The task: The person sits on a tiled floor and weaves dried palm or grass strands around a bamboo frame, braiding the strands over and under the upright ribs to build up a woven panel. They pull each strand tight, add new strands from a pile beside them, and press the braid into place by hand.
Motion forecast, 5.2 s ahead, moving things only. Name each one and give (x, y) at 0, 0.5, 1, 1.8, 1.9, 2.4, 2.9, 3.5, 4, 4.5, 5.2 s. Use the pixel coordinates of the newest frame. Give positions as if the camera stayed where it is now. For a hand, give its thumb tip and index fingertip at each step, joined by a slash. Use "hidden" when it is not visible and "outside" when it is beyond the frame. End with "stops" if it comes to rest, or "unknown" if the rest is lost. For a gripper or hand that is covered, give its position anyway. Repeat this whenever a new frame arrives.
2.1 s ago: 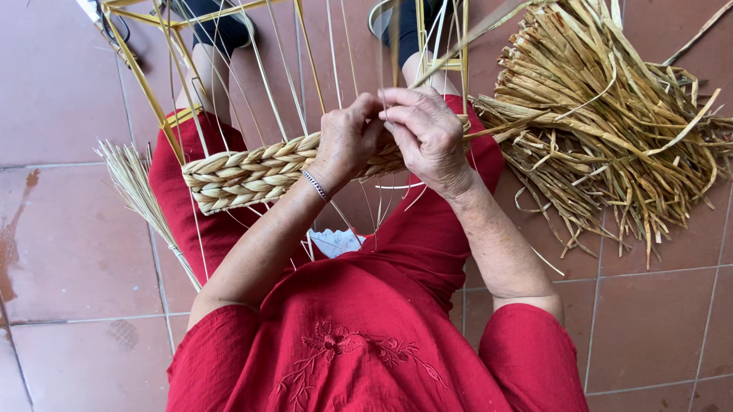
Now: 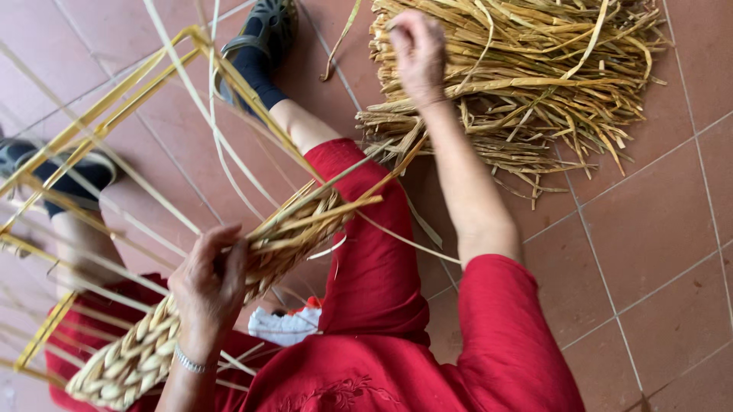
yellow basket frame with woven panel: (172, 315) (175, 308) (186, 287) (203, 271) (202, 274) (204, 269) (201, 267) (198, 269) (201, 266) (209, 260) (203, 268)
thin dried straw strand: (399, 32) (300, 156) (249, 220) hidden hidden hidden hidden hidden hidden hidden hidden
left hand: (241, 239)/(233, 224) (244, 231)/(233, 227) (260, 244)/(248, 241) (262, 205)/(237, 178) (271, 208)/(257, 189) (279, 213)/(277, 199) (245, 189)/(224, 178) (260, 192)/(242, 180) (269, 200)/(258, 200) (270, 179)/(228, 147) (276, 200)/(278, 174)
right hand: (386, 16)/(389, 18) (276, 207)/(276, 197) (264, 210)/(270, 204) (322, 200)/(330, 189) (323, 211)/(323, 200) (345, 163)/(356, 157) (272, 172)/(257, 137) (269, 192)/(249, 192) (282, 170)/(292, 161) (333, 197)/(334, 169) (339, 193)/(348, 190)

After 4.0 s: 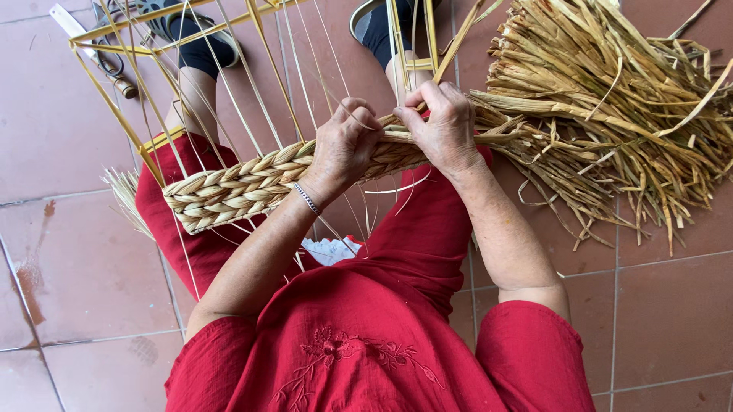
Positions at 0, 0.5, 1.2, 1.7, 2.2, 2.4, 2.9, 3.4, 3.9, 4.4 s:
left hand: (379, 129)/(372, 124) (380, 116)/(368, 70) (385, 132)/(397, 109) (394, 132)/(397, 122) (427, 134)/(396, 124) (418, 131)/(397, 125) (391, 133)/(390, 124) (385, 107)/(373, 73) (399, 143)/(410, 114) (415, 124)/(400, 114)
right hand: (398, 110)/(414, 103) (439, 146)/(455, 119) (450, 142)/(461, 140) (426, 86)/(450, 81) (454, 101)/(475, 100) (465, 93)/(472, 103) (416, 129)/(443, 116) (443, 127)/(457, 129) (449, 156)/(452, 134) (496, 79)/(503, 87)

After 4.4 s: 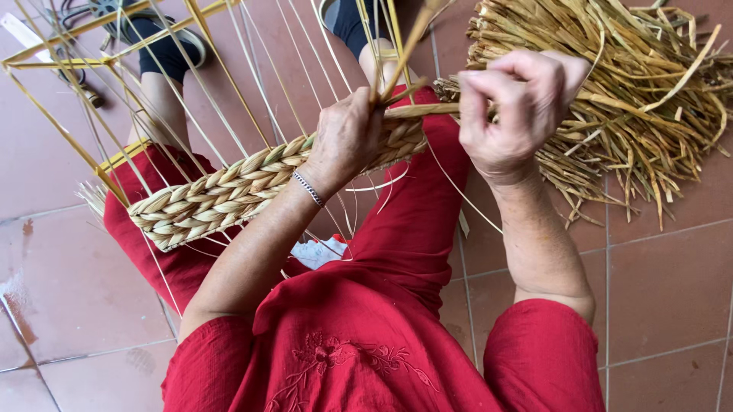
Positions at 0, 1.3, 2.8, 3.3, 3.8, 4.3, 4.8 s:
left hand: (390, 114)/(374, 104) (393, 112)/(387, 102) (405, 105)/(399, 95) (386, 92)/(368, 65) (406, 84)/(395, 79) (399, 133)/(401, 113) (328, 227)/(330, 216)
right hand: (463, 64)/(470, 73) (397, 100)/(406, 89) (461, 64)/(464, 69) (422, 61)/(430, 75) (411, 79)/(413, 64) (424, 43)/(435, 37) (455, 30)/(441, 44)

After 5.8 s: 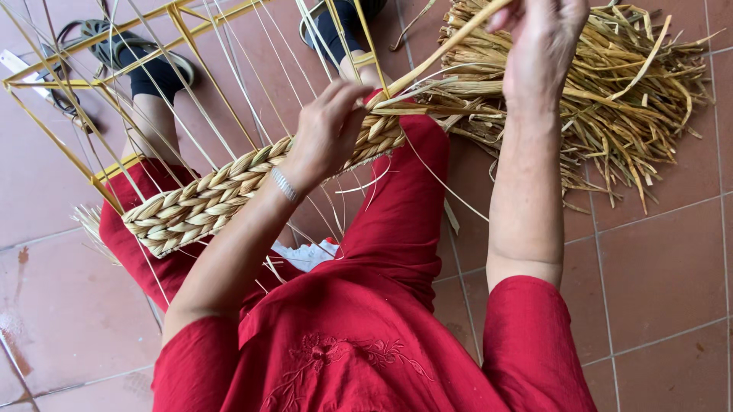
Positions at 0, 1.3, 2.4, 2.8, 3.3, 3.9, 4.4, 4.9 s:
yellow basket frame with woven panel: (263, 162) (259, 167) (261, 163) (262, 164) (262, 166) (248, 179) (251, 174) (259, 166)
wide dried straw strand: hidden hidden hidden hidden hidden (576, 94) (579, 101) (540, 51)
long bent dried straw strand: hidden (249, 111) (376, 251) (350, 257) (350, 257) (329, 265) (328, 269) (334, 256)
left hand: (361, 115)/(367, 95) (359, 100)/(371, 91) (373, 144)/(389, 114) (370, 70)/(343, 40) (355, 125)/(340, 90) (348, 117)/(344, 113) (345, 121)/(343, 116) (353, 118)/(352, 110)

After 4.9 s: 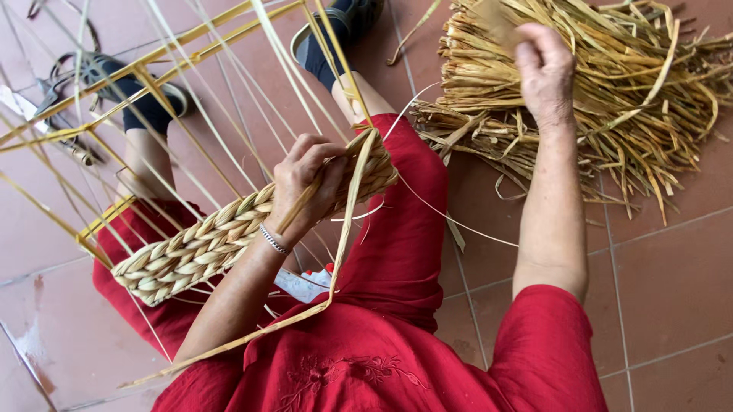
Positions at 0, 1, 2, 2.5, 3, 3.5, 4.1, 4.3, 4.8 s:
yellow basket frame with woven panel: (246, 215) (243, 208) (245, 211) (236, 204) (239, 197) (246, 186) (245, 201) stops
wide dried straw strand: (544, 71) (412, 106) (276, 170) (253, 171) (219, 187) (239, 175) (251, 210) (277, 229) (274, 203)
long bent dried straw strand: (326, 303) (333, 293) (333, 293) (333, 286) (238, 191) (256, 100) (211, 84) (251, 160) (276, 155)
left hand: (342, 158)/(340, 151) (340, 127)/(328, 102) (123, 267)/(100, 260) (361, 200)/(362, 157) (322, 130)/(318, 108) (348, 144)/(343, 149) (326, 123)/(333, 126) (355, 182)/(358, 170) (300, 159)/(292, 140)
right hand: (517, 40)/(510, 36) (365, 111)/(354, 105) (402, 111)/(406, 100) (385, 188)/(389, 174) (367, 128)/(350, 103) (367, 112)/(363, 101) (363, 117)/(356, 109) (355, 117)/(355, 105) (351, 130)/(359, 124)

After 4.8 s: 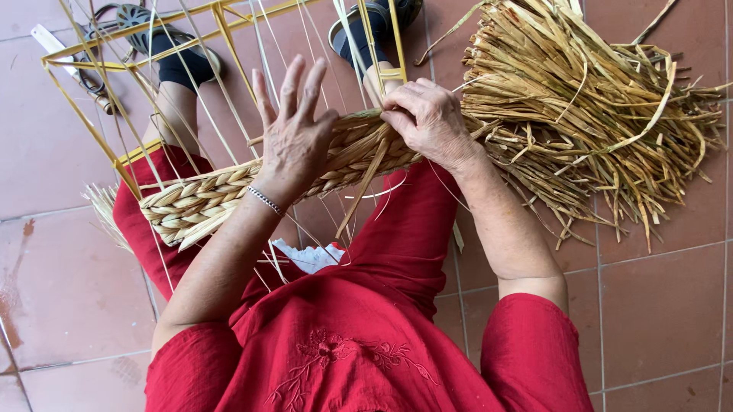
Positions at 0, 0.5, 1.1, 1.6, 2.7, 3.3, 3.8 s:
yellow basket frame with woven panel: (275, 166) (291, 161) (284, 165) (287, 160) (278, 152) stops
wide dried straw strand: (304, 172) (306, 173) (282, 168) (279, 161) (268, 167) (279, 175) (288, 182)
long bent dried straw strand: (315, 126) (276, 136) (257, 130) stops
left hand: (334, 135)/(332, 114) (287, 149)/(274, 122) (280, 184)/(271, 154) (261, 178)/(244, 148) (238, 194)/(238, 187) (256, 203)/(253, 200) (258, 204)/(250, 193)
right hand: (388, 113)/(396, 108) (398, 89)/(400, 81) (349, 147)/(331, 127) (342, 139)/(342, 133) (287, 156)/(275, 149) (281, 159)/(277, 154) (294, 165)/(292, 162)

